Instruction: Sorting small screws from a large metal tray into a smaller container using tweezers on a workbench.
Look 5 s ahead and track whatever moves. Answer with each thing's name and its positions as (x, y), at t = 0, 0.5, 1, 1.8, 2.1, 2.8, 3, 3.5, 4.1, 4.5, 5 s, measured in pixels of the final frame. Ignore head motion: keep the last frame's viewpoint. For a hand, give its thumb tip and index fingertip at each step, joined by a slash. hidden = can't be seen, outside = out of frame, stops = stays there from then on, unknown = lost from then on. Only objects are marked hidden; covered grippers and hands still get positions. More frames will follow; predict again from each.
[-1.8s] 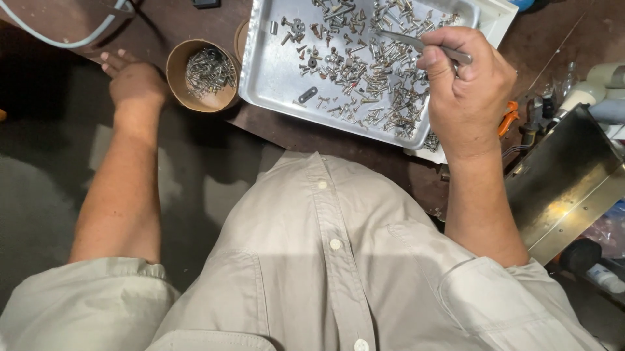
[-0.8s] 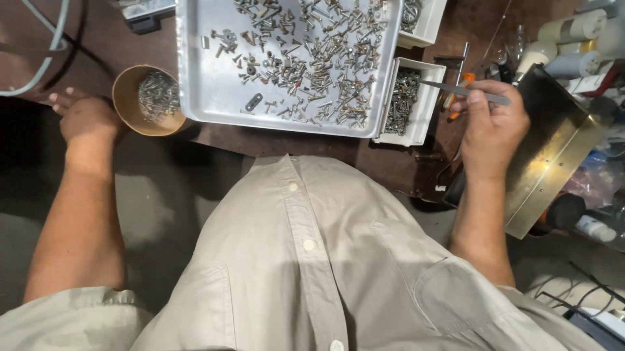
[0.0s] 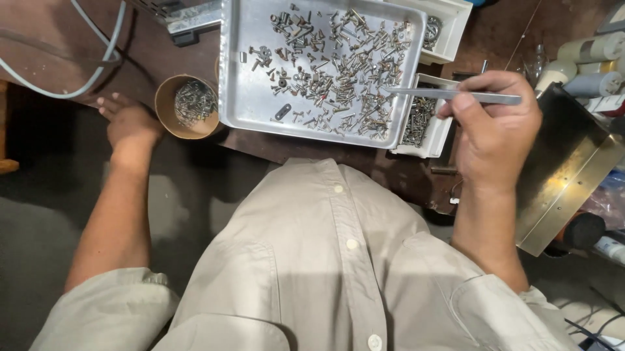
metal tweezers: (452, 95) (401, 90) (373, 42) (480, 129) (472, 123) (354, 56) (358, 60) (353, 52) (445, 81) (466, 125) (399, 85)
right hand: (465, 94)/(481, 88) (395, 86)/(396, 81) (361, 39)/(366, 35) (489, 127)/(492, 125) (474, 122)/(474, 114) (354, 57)/(350, 49) (358, 57)/(353, 50) (352, 51)/(348, 45) (441, 79)/(444, 77) (478, 125)/(478, 120) (406, 78)/(410, 73)

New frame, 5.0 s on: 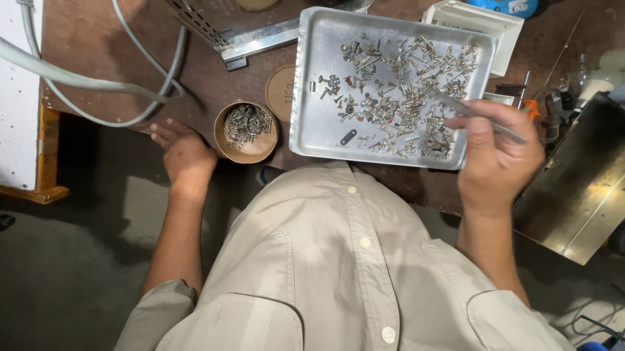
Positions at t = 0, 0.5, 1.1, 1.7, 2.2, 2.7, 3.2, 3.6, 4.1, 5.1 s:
metal tweezers: (477, 116) (417, 106) (416, 103) (449, 105) (456, 110) (426, 107) (425, 105) (455, 103) (514, 132) outside
left hand: (212, 150)/(166, 121) (216, 150)/(167, 122) (215, 149)/(167, 123) (205, 151)/(165, 121) (206, 151)/(165, 121) (210, 149)/(166, 122) (210, 149)/(166, 122) (209, 149)/(165, 120) (217, 152)/(161, 120) (573, 178)/(546, 189)
right hand: (487, 110)/(488, 105) (417, 106)/(413, 102) (418, 102)/(413, 100) (451, 101)/(452, 98) (465, 106)/(465, 103) (428, 105)/(426, 103) (425, 99)/(422, 99) (458, 99)/(459, 96) (526, 128)/(523, 126) outside

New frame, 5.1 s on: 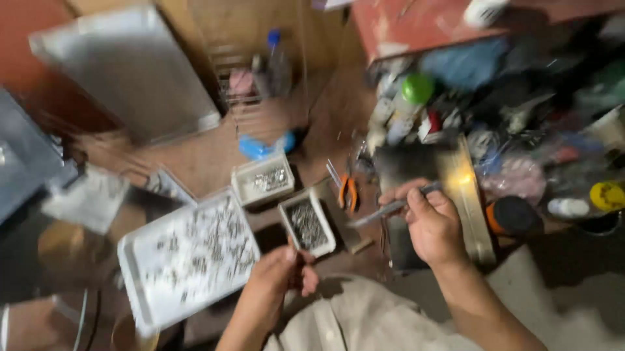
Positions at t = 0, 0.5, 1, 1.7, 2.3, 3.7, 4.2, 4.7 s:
metal tweezers: (395, 206) outside outside (387, 218) (346, 250) (377, 197) (395, 195) (459, 169)
yellow plastic container: hidden outside outside (324, 206) (340, 278) (347, 261) (358, 249) (329, 151)
yellow lid labelled Fusibles: hidden outside outside (323, 199) (339, 276) (384, 220) (398, 220) (421, 188)
left hand: (295, 250)/(311, 259) (292, 234)/(295, 251) (290, 255)/(303, 257) (258, 167)/(280, 166) (327, 213)/(336, 215) (294, 236)/(322, 221) (345, 276)/(323, 227) (322, 168)/(312, 166)
right hand: (415, 195)/(403, 197) outside outside (359, 232)/(351, 182) (324, 257)/(304, 239) (357, 219)/(359, 218) (374, 213)/(378, 215) (438, 171)/(431, 167)

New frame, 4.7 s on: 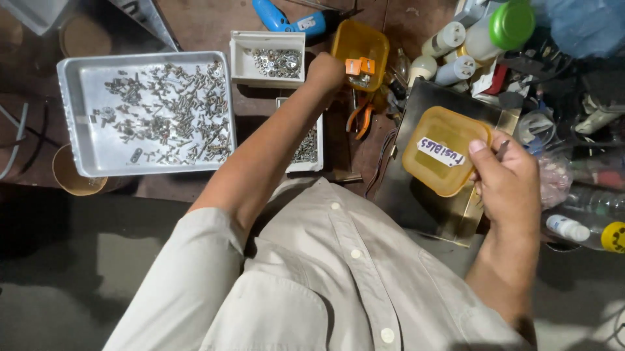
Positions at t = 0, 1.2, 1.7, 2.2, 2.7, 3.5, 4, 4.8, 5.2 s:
metal tweezers: (502, 150) (399, 59) (290, 155) (239, 166) (188, 159) (182, 138) (185, 128) (296, 84) (314, 70)
yellow lid labelled Fusibles: (446, 151) (382, 38) stops
left hand: (342, 74)/(332, 65) (125, 217)/(133, 211) (69, 170)/(47, 174) (45, 158)/(16, 174) (43, 157)/(18, 171) (44, 159)/(14, 171) (41, 157)/(14, 170) (48, 159)/(19, 173) (42, 159)/(26, 175)
right hand: (477, 141)/(471, 132) (406, 34)/(396, 22) (300, 122)/(297, 149) (224, 166)/(231, 154) (182, 162)/(184, 159) (171, 137)/(170, 129) (179, 132)/(187, 125) (292, 83)/(303, 84) (310, 72)/(314, 68)

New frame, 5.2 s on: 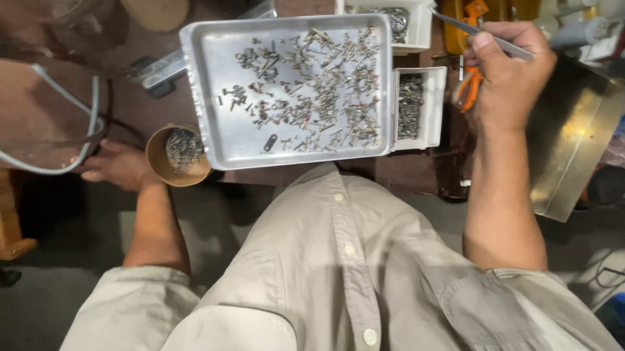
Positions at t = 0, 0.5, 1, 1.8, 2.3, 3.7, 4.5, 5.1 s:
metal tweezers: (483, 36) (472, 31) (470, 31) (460, 32) (337, 127) (481, 102) (331, 111) (477, 120)
right hand: (476, 39)/(484, 34) (465, 27)/(479, 27) (466, 30)/(473, 28) (454, 36)/(457, 28) (333, 125)/(332, 122) (479, 104)/(483, 98) (328, 110)/(330, 105) (474, 115)/(483, 114)

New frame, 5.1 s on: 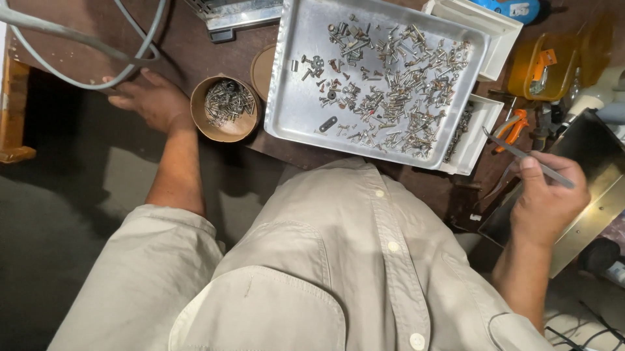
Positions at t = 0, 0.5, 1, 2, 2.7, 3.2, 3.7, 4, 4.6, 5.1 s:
metal tweezers: (528, 159) (540, 145) (421, 148) (400, 125) (525, 160) (518, 157) (410, 138) (384, 116) (517, 149) (502, 161)
right hand: (528, 154)/(536, 155) (538, 145)/(546, 143) (400, 137)/(405, 133) (393, 122)/(397, 118) (523, 154)/(532, 157) (514, 157)/(522, 156) (402, 132)/(407, 128) (378, 117)/(382, 113) (507, 152)/(524, 150) (502, 160)/(505, 160)

